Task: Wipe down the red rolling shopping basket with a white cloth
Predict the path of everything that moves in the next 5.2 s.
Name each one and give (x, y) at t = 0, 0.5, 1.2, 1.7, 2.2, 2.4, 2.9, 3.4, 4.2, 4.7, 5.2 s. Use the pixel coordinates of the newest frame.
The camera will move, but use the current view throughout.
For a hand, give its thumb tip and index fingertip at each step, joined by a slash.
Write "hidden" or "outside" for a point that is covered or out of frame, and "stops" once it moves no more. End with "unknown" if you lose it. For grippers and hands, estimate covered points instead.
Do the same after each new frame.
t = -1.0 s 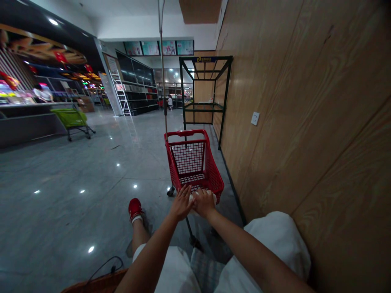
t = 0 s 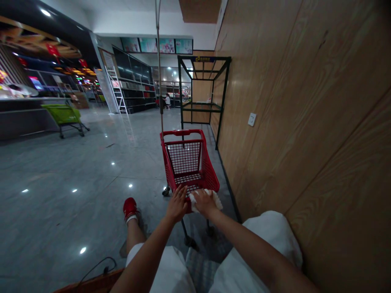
white cloth: (203, 199) (209, 198) (212, 196) (218, 194) (214, 194) (215, 195) (214, 195) (205, 198) (215, 196) (224, 192) (200, 196)
left hand: (184, 202)/(188, 187) (185, 205)/(189, 187) (189, 206)/(192, 187) (189, 204)/(193, 197) (186, 204)/(192, 197) (192, 204)/(194, 196) (188, 203)/(192, 197) (190, 203)/(194, 196) (187, 204)/(193, 198) (187, 200)/(193, 190) (169, 195)/(173, 182)
right hand: (195, 200)/(192, 193) (203, 201)/(198, 193) (203, 197)/(199, 193) (212, 196)/(208, 190) (212, 196)/(206, 191) (211, 196)/(207, 191) (211, 196)/(205, 191) (201, 198)/(196, 193) (212, 196)/(205, 191) (219, 192)/(212, 187) (196, 197)/(189, 190)

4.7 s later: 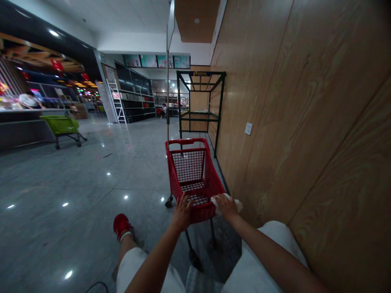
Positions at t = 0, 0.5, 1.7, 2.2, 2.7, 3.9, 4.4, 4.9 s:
red rolling shopping basket: (194, 179) (192, 178) (201, 174) (204, 171) (204, 166) (201, 169) stops
white cloth: (225, 203) (201, 207) (211, 183) (219, 168) (202, 176) (201, 177) (220, 165) (216, 168)
left hand: (187, 213)/(193, 201) (169, 207)/(172, 193) (197, 197)/(192, 202) (194, 191)/(190, 195) (193, 186)/(192, 178) (195, 190)/(193, 181) (193, 192)/(191, 183) (191, 192)/(189, 184)
right hand: (220, 202)/(213, 197) (196, 209)/(189, 201) (210, 184)/(205, 179) (219, 170)/(216, 167) (203, 182)/(199, 173) (202, 181)/(197, 174) (219, 169)/(215, 162) (218, 172)/(212, 164)

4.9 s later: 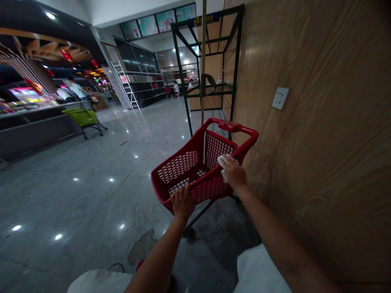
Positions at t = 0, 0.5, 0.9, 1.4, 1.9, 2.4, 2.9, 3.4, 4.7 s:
white cloth: (224, 164) (195, 183) (215, 171) (235, 159) (200, 183) (193, 186) (220, 172) (213, 177) (196, 188)
left hand: (189, 196)/(188, 184) (188, 196)/(186, 186) (188, 197)/(187, 186) (186, 198)/(185, 187) (186, 199)/(185, 189) (183, 202)/(183, 189) (178, 205)/(174, 194) (181, 203)/(179, 193) (180, 203)/(178, 194)
right hand: (225, 169)/(217, 159) (196, 189)/(188, 181) (214, 177)/(208, 168) (238, 163)/(233, 150) (204, 188)/(195, 177) (194, 195)/(187, 184) (220, 176)/(214, 163) (216, 180)/(208, 169) (201, 191)/(190, 183)

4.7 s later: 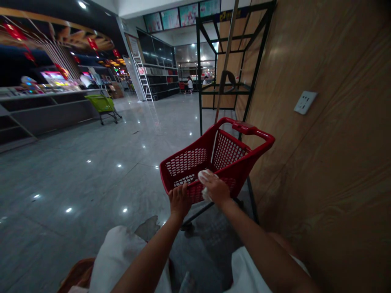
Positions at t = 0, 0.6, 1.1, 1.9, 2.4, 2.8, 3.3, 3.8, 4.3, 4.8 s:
white cloth: (205, 181) (192, 183) (194, 184) (188, 186) (216, 172) (206, 181) (186, 189) (223, 174) (210, 183) (190, 188)
right hand: (209, 185)/(199, 175) (194, 193)/(185, 182) (200, 190)/(193, 178) (193, 195)/(184, 184) (215, 180)/(210, 168) (211, 185)/(201, 175) (187, 196)/(180, 186) (223, 177)/(217, 167) (217, 183)/(208, 173) (191, 197)/(182, 189)

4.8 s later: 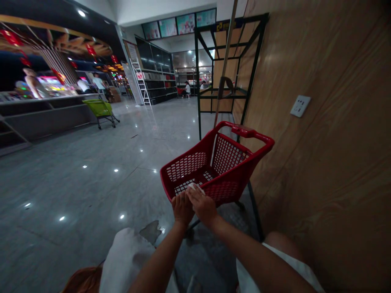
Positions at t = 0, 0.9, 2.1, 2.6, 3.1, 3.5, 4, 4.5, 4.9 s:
red rolling shopping basket: (211, 169) (210, 171) (209, 176) (207, 192) (207, 187) (206, 188) (207, 187) (206, 188) (203, 188)
white cloth: (194, 190) (221, 182) (202, 198) (221, 208) (238, 197) (204, 217) (246, 189) (209, 217) (249, 189)
left hand: (190, 198)/(189, 191) (189, 200)/(188, 192) (192, 207)/(191, 196) (188, 222)/(186, 210) (188, 221)/(186, 209) (191, 223)/(189, 210) (190, 223)/(188, 212) (182, 222)/(183, 210) (180, 220)/(180, 209)
right hand: (196, 199)/(187, 190) (227, 181)/(217, 172) (208, 203)/(198, 192) (222, 213)/(210, 198) (242, 201)/(228, 189) (205, 216)/(197, 203) (248, 197)/(236, 183) (214, 214)/(200, 204) (251, 197)/(236, 181)

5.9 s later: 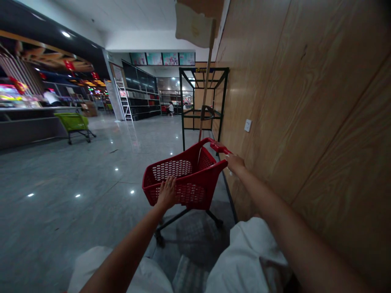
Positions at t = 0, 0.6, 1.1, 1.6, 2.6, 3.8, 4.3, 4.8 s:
red rolling shopping basket: (185, 179) (176, 179) (171, 182) (170, 183) (169, 180) (174, 173) (176, 170) (172, 177)
white cloth: (230, 168) (215, 180) (207, 175) (203, 176) (216, 166) (206, 187) (188, 190) (182, 194)
left hand: (174, 193)/(176, 178) (201, 185)/(202, 164) (205, 181)/(196, 167) (196, 180)/(194, 168) (190, 179)/(193, 167) (198, 170)/(199, 158) (183, 178)/(182, 166) (165, 185)/(164, 180)
right hand: (228, 159)/(224, 158) (213, 175)/(204, 172) (209, 172)/(198, 167) (203, 172)/(194, 167) (215, 164)/(209, 160) (200, 173)/(193, 168) (189, 182)/(179, 174) (181, 182)/(170, 174)

